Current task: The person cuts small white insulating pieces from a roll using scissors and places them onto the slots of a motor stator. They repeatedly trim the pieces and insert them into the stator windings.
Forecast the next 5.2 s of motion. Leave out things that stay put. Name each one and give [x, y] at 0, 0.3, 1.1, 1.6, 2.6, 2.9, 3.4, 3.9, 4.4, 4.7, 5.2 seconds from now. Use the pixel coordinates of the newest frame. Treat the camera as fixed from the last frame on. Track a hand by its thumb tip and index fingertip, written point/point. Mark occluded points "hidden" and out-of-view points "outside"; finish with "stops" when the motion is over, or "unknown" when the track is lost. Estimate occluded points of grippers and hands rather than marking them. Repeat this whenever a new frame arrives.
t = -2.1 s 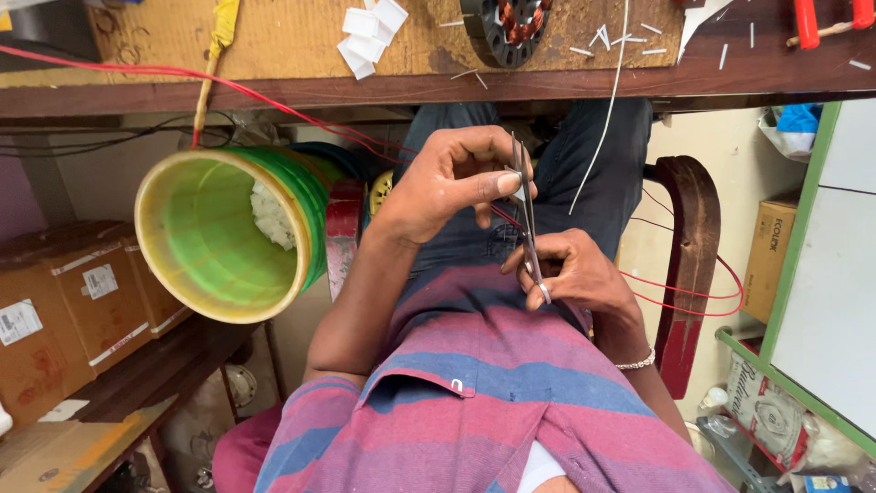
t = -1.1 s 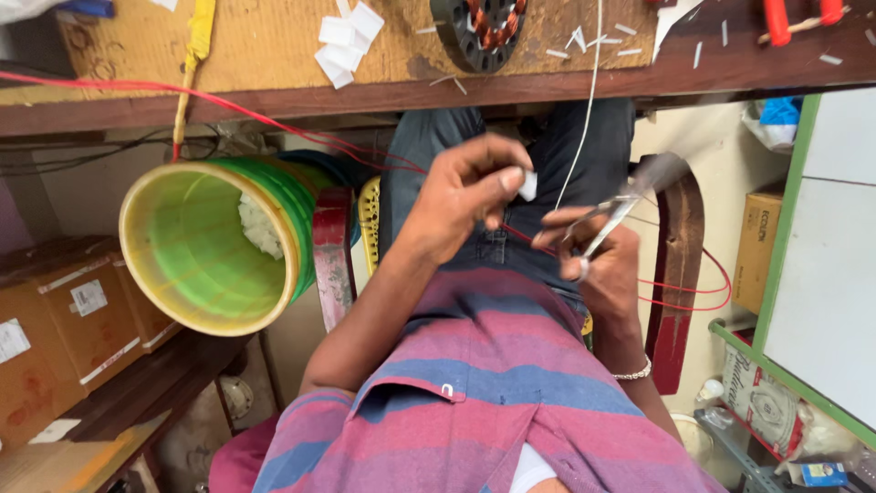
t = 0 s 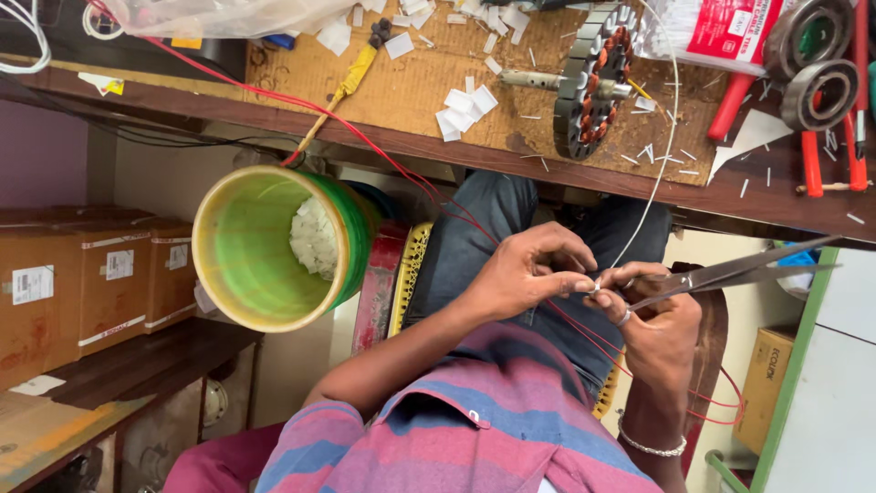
metal scissors: [698, 279] [684, 286] [557, 281] [546, 282] [529, 283] [530, 283] [690, 272] [684, 238] [556, 275] stops
small white insulating piece: [595, 286] [587, 284] [550, 236] [536, 238] [516, 250] [518, 254] [565, 249] [578, 264] [552, 230] stops
left hand: [586, 284]/[587, 267] [580, 285]/[588, 273] [550, 238]/[564, 230] [538, 240]/[547, 235] [514, 235]/[521, 237] [515, 240]/[525, 237] [545, 242]/[551, 237] [573, 261]/[580, 246] [549, 221]/[550, 215] stops
right hand: [601, 291]/[617, 272] [581, 281]/[609, 265] [565, 379]/[522, 322] [550, 368]/[513, 312] [531, 373]/[517, 336] [530, 368]/[523, 342] [574, 266]/[600, 247] [588, 270]/[602, 247] [537, 356]/[516, 297] [534, 354]/[515, 299] [524, 350]/[515, 306]

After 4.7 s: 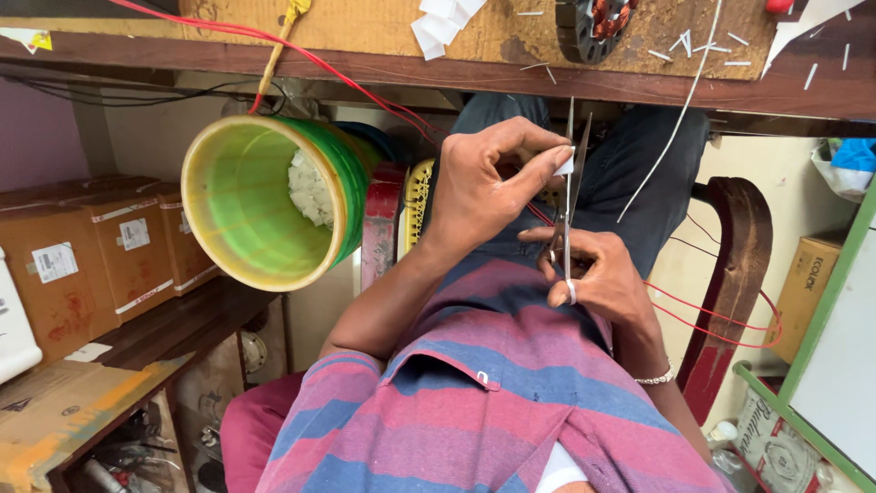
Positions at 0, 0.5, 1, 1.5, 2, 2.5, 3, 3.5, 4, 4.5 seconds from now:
metal scissors: [568, 216] [562, 217] [595, 211] outside outside stops
small white insulating piece: [564, 162] [558, 162] [539, 152] [523, 186] [558, 193] [594, 205] [615, 228] [680, 233] [709, 251] [618, 211]
left hand: [562, 151]/[562, 145] [557, 151]/[557, 147] [533, 139]/[536, 138] [509, 184]/[515, 176] [540, 192]/[544, 179] [582, 215]/[581, 178] [607, 245]/[612, 230] [677, 256]/[679, 245] [702, 317]/[743, 294] [618, 227]/[597, 210]
right hand: [547, 304]/[526, 242] [536, 298]/[527, 248] [543, 274]/[545, 245] outside outside [598, 211]/[598, 204] [615, 232]/[617, 225] [681, 224]/[695, 213] [702, 244]/[713, 240] [608, 226]/[638, 214]

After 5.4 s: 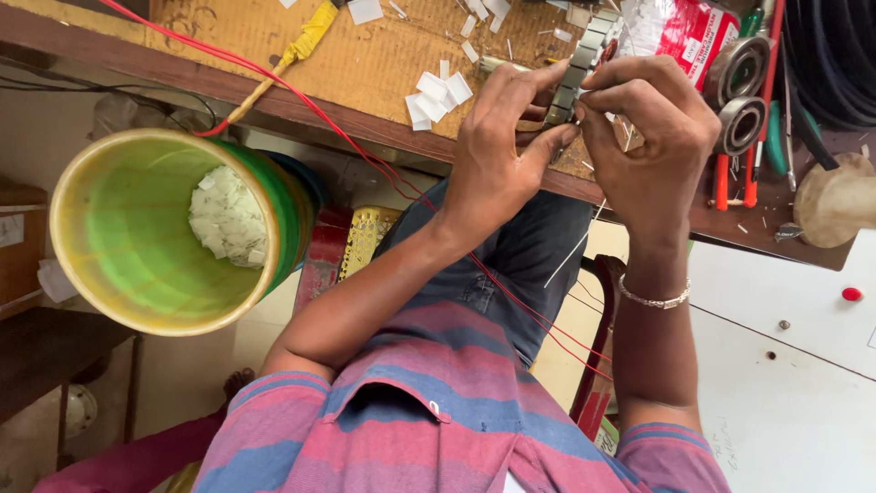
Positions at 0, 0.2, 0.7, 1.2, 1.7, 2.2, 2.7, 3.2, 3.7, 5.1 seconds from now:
motor stator with copper windings: [584, 71] [584, 62] [585, 62] [589, 77] [598, 97] [596, 97] [592, 96] [581, 103] [574, 78] [570, 91]
left hand: [572, 132]/[568, 63] [575, 124]/[568, 47] [569, 129]/[556, 65] [553, 130]/[553, 63] [561, 138]/[556, 69] [566, 143]/[557, 71] [565, 146]/[552, 76] [555, 149]/[550, 82] [557, 123]/[541, 75] [458, 96]/[465, 74]
right hand: [582, 102]/[588, 101] [588, 87]/[600, 79] [587, 92]/[596, 82] [701, 196]/[710, 193] [698, 126]/[704, 127] [697, 123]/[701, 122] [700, 120]/[703, 119] [701, 119]/[703, 117] [663, 225]/[662, 219] [666, 283]/[661, 275]

